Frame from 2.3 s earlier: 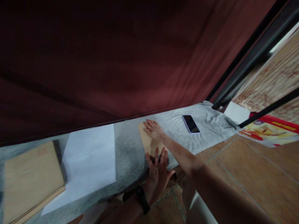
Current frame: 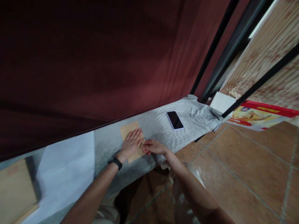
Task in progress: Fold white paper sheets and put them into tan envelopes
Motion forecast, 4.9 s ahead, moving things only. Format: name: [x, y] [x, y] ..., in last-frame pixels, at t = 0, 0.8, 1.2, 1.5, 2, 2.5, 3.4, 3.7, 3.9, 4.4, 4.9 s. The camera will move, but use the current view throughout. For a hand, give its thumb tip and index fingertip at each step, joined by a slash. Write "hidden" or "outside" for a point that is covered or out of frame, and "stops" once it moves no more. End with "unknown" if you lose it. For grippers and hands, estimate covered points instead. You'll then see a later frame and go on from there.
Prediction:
tan envelope: [133, 141] [133, 139] [137, 134] [157, 122] [159, 124] [159, 124] [161, 122] [161, 121] [161, 122] [162, 125] [162, 125]
left hand: [141, 140]/[143, 132] [135, 151]/[133, 142] [136, 147]/[132, 138] [132, 146]/[132, 140] [135, 147]/[136, 142] [136, 148]/[138, 144] [139, 151]/[142, 146] [139, 151]/[142, 146] [138, 151]/[142, 146] [108, 151]/[99, 146] [94, 157]/[84, 156]
right hand: [141, 147]/[143, 151] [146, 142]/[145, 143] [152, 135]/[149, 131] [171, 127]/[167, 123] [171, 128]/[169, 127] [172, 127]/[171, 127] [159, 134]/[159, 126] [158, 131]/[160, 125] [158, 131]/[160, 125] [143, 141]/[142, 135] [139, 146]/[137, 140]

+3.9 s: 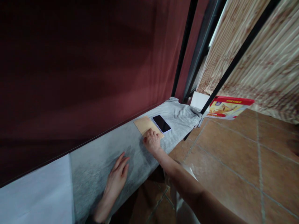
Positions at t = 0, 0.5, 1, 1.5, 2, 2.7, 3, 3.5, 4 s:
white paper sheet: [40, 197] [40, 197] [40, 197] [40, 197] [40, 197] [40, 197] [40, 197] outside outside
left hand: [127, 165]/[130, 159] [90, 174]/[78, 171] [71, 187]/[57, 190] [72, 193]/[59, 196] [67, 200]/[57, 196] [69, 199]/[60, 194] [65, 199]/[58, 194] [60, 195]/[61, 189] [58, 195]/[63, 186]
right hand: [146, 139]/[147, 132] [131, 153]/[129, 146] [127, 160]/[124, 154] [126, 161]/[121, 156] [92, 192]/[89, 189] [73, 219]/[66, 220] [75, 203]/[70, 206] [71, 187]/[67, 187] unknown

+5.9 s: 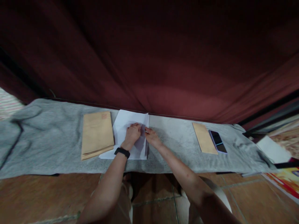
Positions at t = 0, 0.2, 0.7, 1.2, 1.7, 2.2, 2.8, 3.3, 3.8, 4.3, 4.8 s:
white paper sheet: [130, 134] [129, 134] [128, 134] [128, 133] [128, 134] [129, 133] [166, 135] [174, 138] [174, 142] [175, 140] [176, 139]
left hand: [139, 128]/[142, 127] [142, 126]/[142, 127] [141, 126]/[141, 124] [141, 124]/[140, 124] [142, 125]/[141, 127] [143, 121]/[144, 122] [151, 123]/[148, 119] [159, 135]/[159, 127] [159, 139]/[160, 131] [160, 136]/[159, 131] [175, 135]/[173, 128]

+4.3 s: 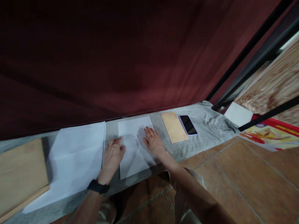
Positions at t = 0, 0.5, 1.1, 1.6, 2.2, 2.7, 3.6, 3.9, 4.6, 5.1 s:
left hand: [122, 145]/[122, 138] [141, 137]/[138, 130] [139, 135]/[136, 126] [145, 130]/[146, 123] [151, 160]/[154, 149] [146, 171]/[150, 164] [137, 150]/[130, 139] [132, 151]/[123, 141] [140, 159]/[136, 146] [139, 173]/[144, 159]
right hand: [144, 139]/[144, 130] [141, 142]/[139, 133] [149, 137]/[150, 129] [150, 136]/[150, 129] [151, 135]/[150, 129] [138, 148]/[137, 140] [149, 144]/[148, 135] [153, 144]/[153, 134] [150, 152]/[147, 142] [156, 147]/[151, 140]

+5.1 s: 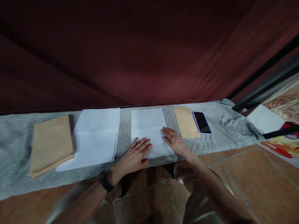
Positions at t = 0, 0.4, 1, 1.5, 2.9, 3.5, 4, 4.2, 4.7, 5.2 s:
left hand: [146, 160]/[153, 148] [142, 159]/[154, 151] [139, 152]/[141, 145] [137, 139]/[137, 141] [136, 136]/[134, 138] [135, 135]/[134, 140] [135, 133]/[135, 137] [135, 131]/[135, 134] [134, 129]/[134, 131] [135, 129]/[133, 130]

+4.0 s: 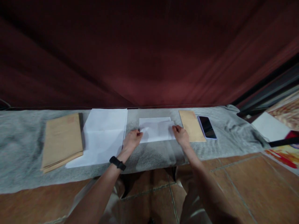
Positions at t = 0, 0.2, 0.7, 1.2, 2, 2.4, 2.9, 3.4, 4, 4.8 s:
left hand: [141, 134]/[141, 138] [141, 132]/[141, 135] [141, 130]/[140, 132] [141, 130]/[139, 131] [153, 131]/[152, 125] [159, 134]/[157, 126] [153, 136]/[151, 127] [154, 136]/[151, 128] [153, 136]/[152, 128] [158, 127]/[158, 120]
right hand: [174, 128]/[173, 131] [174, 128]/[173, 133] [173, 130]/[173, 131] [170, 128]/[170, 124] [158, 133]/[158, 125] [160, 134]/[158, 126] [168, 131]/[169, 124] [156, 129]/[155, 123] [162, 126]/[164, 119] [162, 125]/[164, 118]

